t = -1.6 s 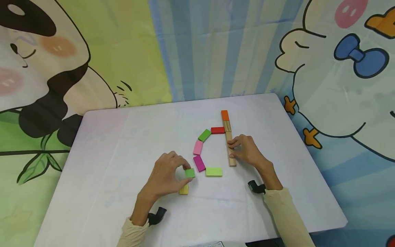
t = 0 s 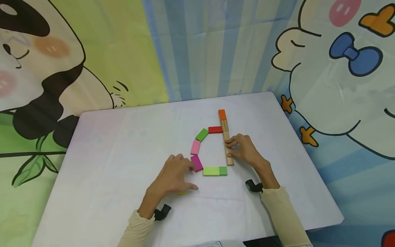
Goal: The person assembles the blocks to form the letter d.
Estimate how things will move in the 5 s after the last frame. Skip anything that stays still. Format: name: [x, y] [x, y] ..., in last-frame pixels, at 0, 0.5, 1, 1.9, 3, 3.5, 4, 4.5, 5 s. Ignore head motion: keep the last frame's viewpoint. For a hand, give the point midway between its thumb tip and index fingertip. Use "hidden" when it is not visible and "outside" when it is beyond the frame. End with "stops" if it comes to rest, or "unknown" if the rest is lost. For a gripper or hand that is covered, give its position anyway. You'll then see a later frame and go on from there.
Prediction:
small yellow cube block: [181, 193] [188, 191] [232, 170] stops
left hand: [195, 180] [190, 191] [231, 173] [231, 173] [223, 171] [226, 169] [226, 169] [209, 170] [209, 171]

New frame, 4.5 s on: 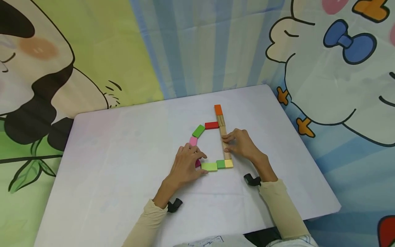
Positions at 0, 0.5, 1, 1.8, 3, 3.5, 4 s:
magenta rectangular block: [198, 163] hidden hidden [192, 159] stops
left hand: [206, 166] [207, 167] [207, 166] [189, 161] stops

